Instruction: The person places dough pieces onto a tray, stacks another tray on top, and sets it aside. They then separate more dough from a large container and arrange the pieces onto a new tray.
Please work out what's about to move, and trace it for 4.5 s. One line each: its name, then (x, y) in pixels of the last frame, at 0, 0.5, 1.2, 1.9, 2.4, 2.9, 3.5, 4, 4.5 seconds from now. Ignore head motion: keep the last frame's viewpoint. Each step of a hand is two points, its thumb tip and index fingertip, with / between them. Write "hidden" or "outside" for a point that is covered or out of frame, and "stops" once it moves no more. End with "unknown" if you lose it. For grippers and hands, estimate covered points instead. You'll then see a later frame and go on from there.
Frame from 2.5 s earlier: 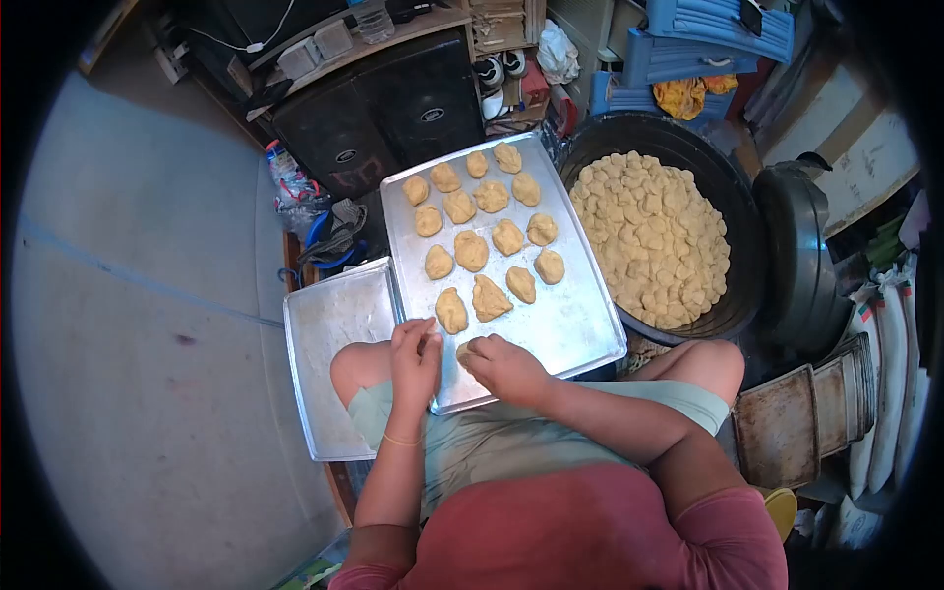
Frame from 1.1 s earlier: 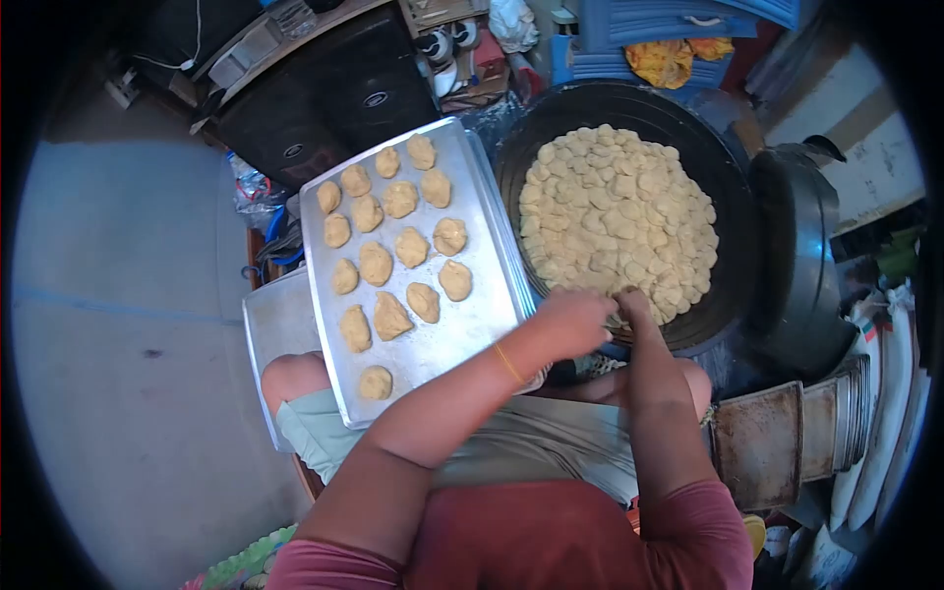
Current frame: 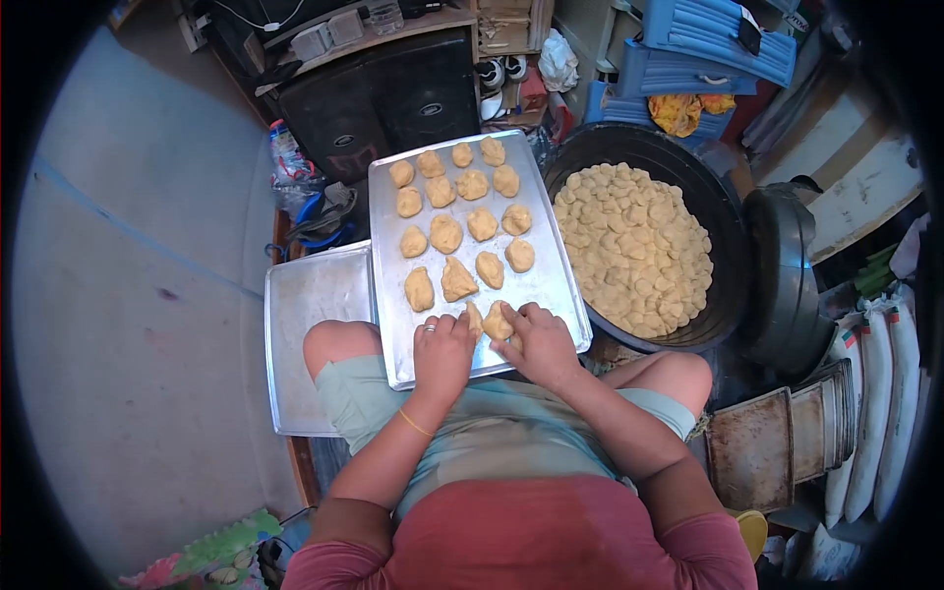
oblong dough piece: (472, 319) (461, 325) (461, 328) (461, 331) (453, 329) stops
left hand: (475, 334)/(466, 317) (475, 339)/(465, 343) (505, 340)/(500, 331) (457, 352)/(447, 325) (439, 348)/(437, 337) (422, 352)/(422, 334) (489, 342)/(493, 322) (460, 304)/(457, 280) (427, 307)/(416, 279)
right hand: (502, 342)/(506, 311) (507, 345)/(504, 313) (527, 312)/(533, 295) (490, 343)/(490, 315) (497, 334)/(493, 321) (465, 360)/(450, 326) (531, 324)/(528, 307) (500, 289)/(487, 262) (469, 262)/(461, 244)

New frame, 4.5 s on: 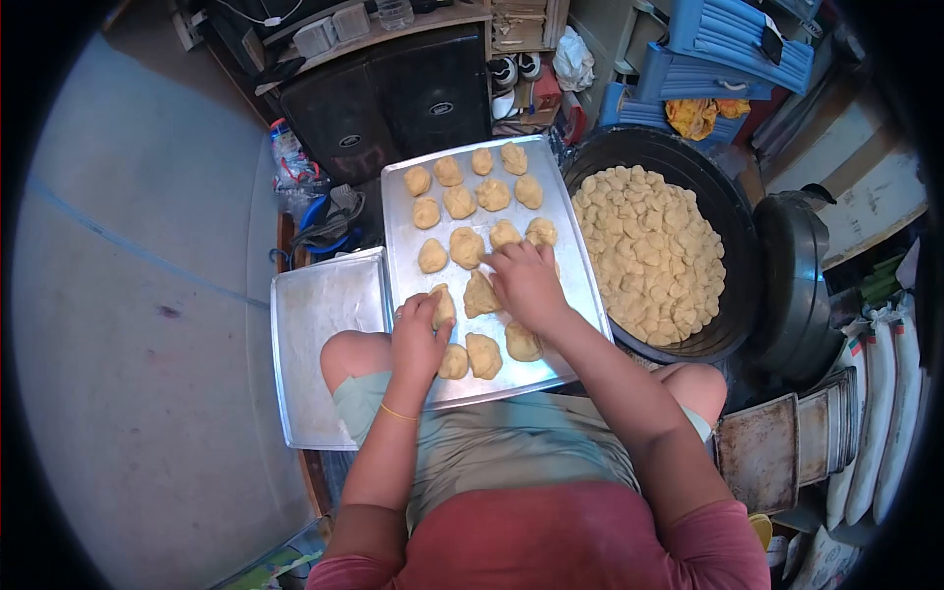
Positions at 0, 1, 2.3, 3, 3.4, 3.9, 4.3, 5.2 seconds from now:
left hand: (449, 326)/(437, 296) (444, 287)/(436, 267) (493, 373)/(492, 351) (515, 296)/(521, 273) (507, 318)/(497, 280) (490, 276)/(477, 239) (354, 264)/(410, 239) (354, 438)/(332, 443)
right hand: (495, 280)/(486, 261) (520, 237)/(515, 216) (522, 359)/(515, 331) (537, 292)/(545, 258) (505, 317)/(513, 274) (496, 262)/(506, 222) (385, 323)/(383, 256) (373, 456)/(348, 429)

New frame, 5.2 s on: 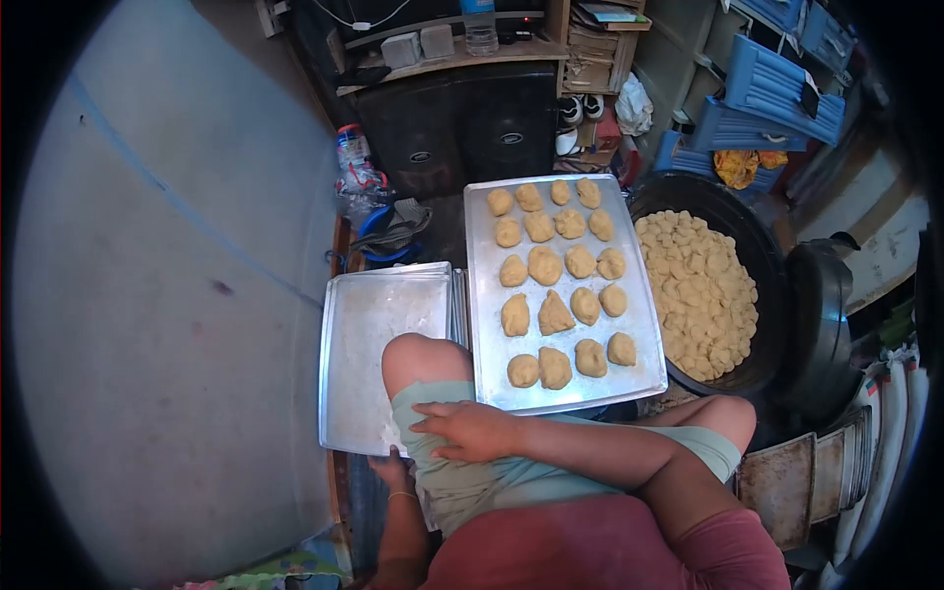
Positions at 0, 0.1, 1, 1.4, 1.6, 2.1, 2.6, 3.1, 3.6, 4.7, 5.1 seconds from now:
empty metal baking tray: (381, 351) (379, 359) (338, 270) (339, 220) (346, 237) (354, 257) (526, 244) (576, 278) (571, 261) stops
left hand: (394, 445)/(368, 448) (392, 452)/(372, 451) (293, 346)/(271, 333) (304, 355)/(272, 332) (315, 374)/(279, 352) (326, 380)/(275, 360) (352, 343)/(398, 321) (461, 355)/(487, 359) (531, 379)/(522, 356) (560, 380)/(568, 357) (600, 376)/(600, 356)
right hand: (437, 457)/(414, 428) (438, 460)/(416, 431) (448, 428)/(429, 402) (448, 385)/(439, 366) (457, 348)/(442, 344) (417, 342)/(418, 319) (624, 296)/(606, 256) (671, 287)/(657, 288) (673, 262)/(655, 265) (671, 267)/(652, 264) (670, 269)/(652, 263)

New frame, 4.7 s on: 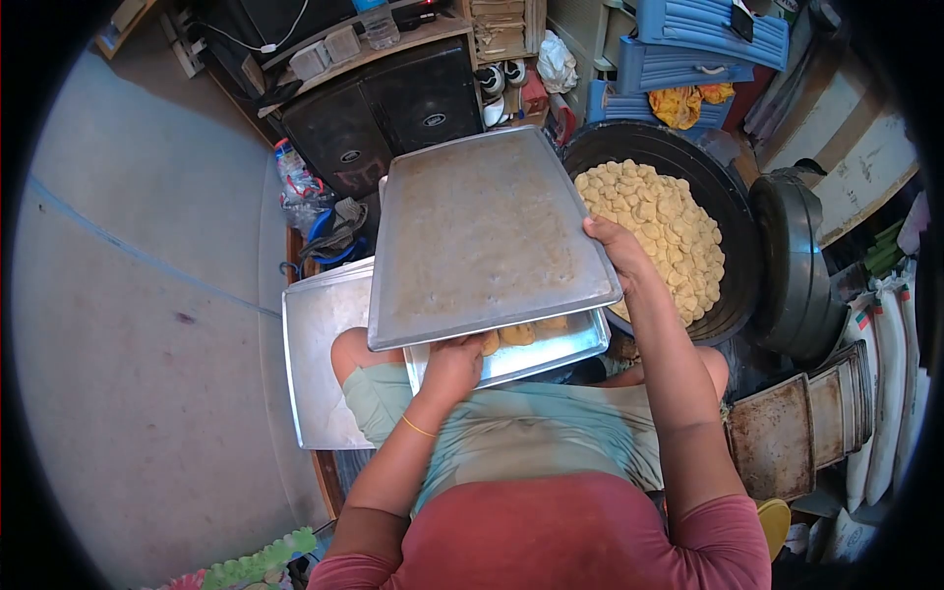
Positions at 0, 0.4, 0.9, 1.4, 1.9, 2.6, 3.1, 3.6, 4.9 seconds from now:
empty metal baking tray: (484, 236) (487, 234) (487, 237) (487, 247) (483, 269) (474, 252) stops
left hand: (485, 353)/(491, 330) (530, 344)/(529, 324) (558, 337)/(553, 319) (399, 336)/(391, 325) (406, 366)/(393, 352) (329, 255)/(296, 221) unknown
right hand: (585, 220)/(566, 220) (584, 222)/(567, 219) (582, 227)/(567, 223) (582, 255)/(572, 246) (581, 282)/(583, 263) (593, 155)/(653, 59) (485, 246)/(506, 209) (442, 175)/(453, 101) (582, 245)/(588, 253)

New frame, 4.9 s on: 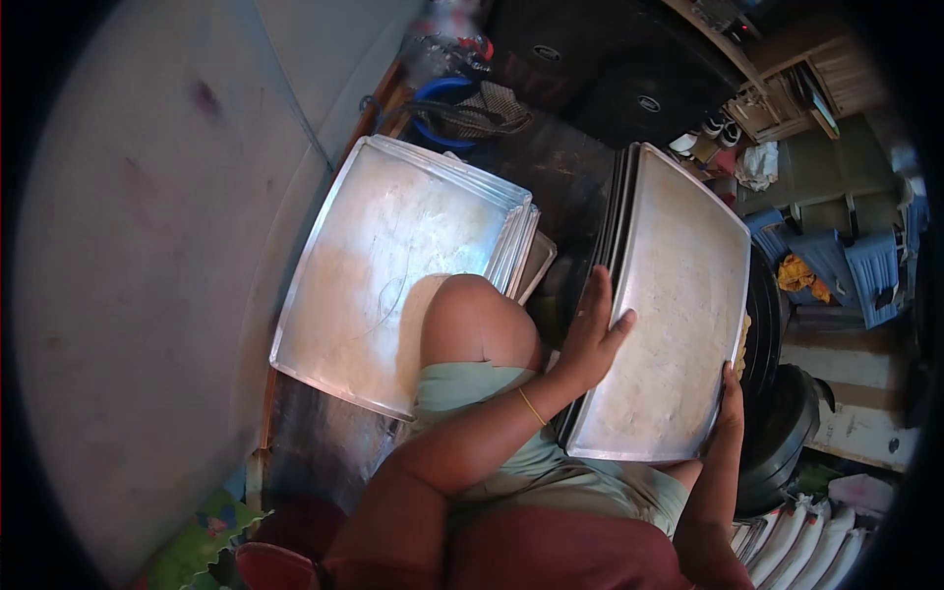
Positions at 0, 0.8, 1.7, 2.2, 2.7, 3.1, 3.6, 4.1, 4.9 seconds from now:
left hand: (630, 315)/(598, 268) (560, 276)/(564, 284) (579, 303)/(582, 287) (580, 308)/(580, 290) (583, 306)/(582, 297) (581, 304)/(584, 298) (590, 296)/(586, 288) (597, 287)/(600, 270) (614, 298)/(614, 255)
right hand: (727, 362)/(711, 358) (768, 316)/(773, 305) (688, 268)/(707, 241) (689, 268)/(707, 242) (690, 268)/(707, 243) (691, 269)/(708, 243) (690, 268)/(706, 242) (683, 269)/(706, 245) (723, 325)/(742, 309)

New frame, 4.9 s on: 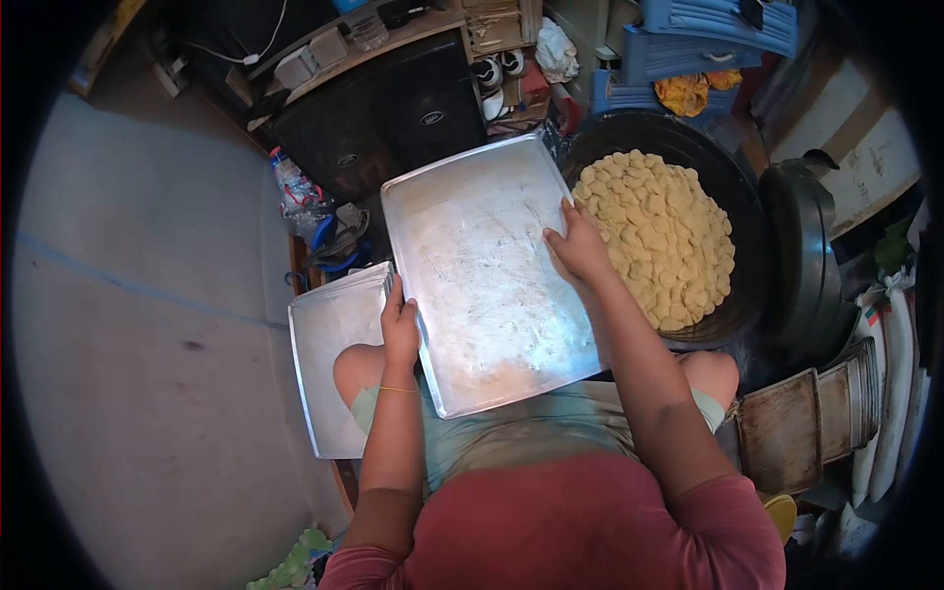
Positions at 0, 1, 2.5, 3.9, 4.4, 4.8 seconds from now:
left hand: (413, 301)/(400, 275) (497, 220)/(463, 195) (626, 277)/(611, 274) (649, 353)/(631, 329) unknown
right hand: (547, 232)/(567, 199) (575, 202)/(588, 165) (641, 263)/(640, 257) (671, 281)/(672, 275) (659, 286)/(658, 276) (657, 277)/(657, 272)

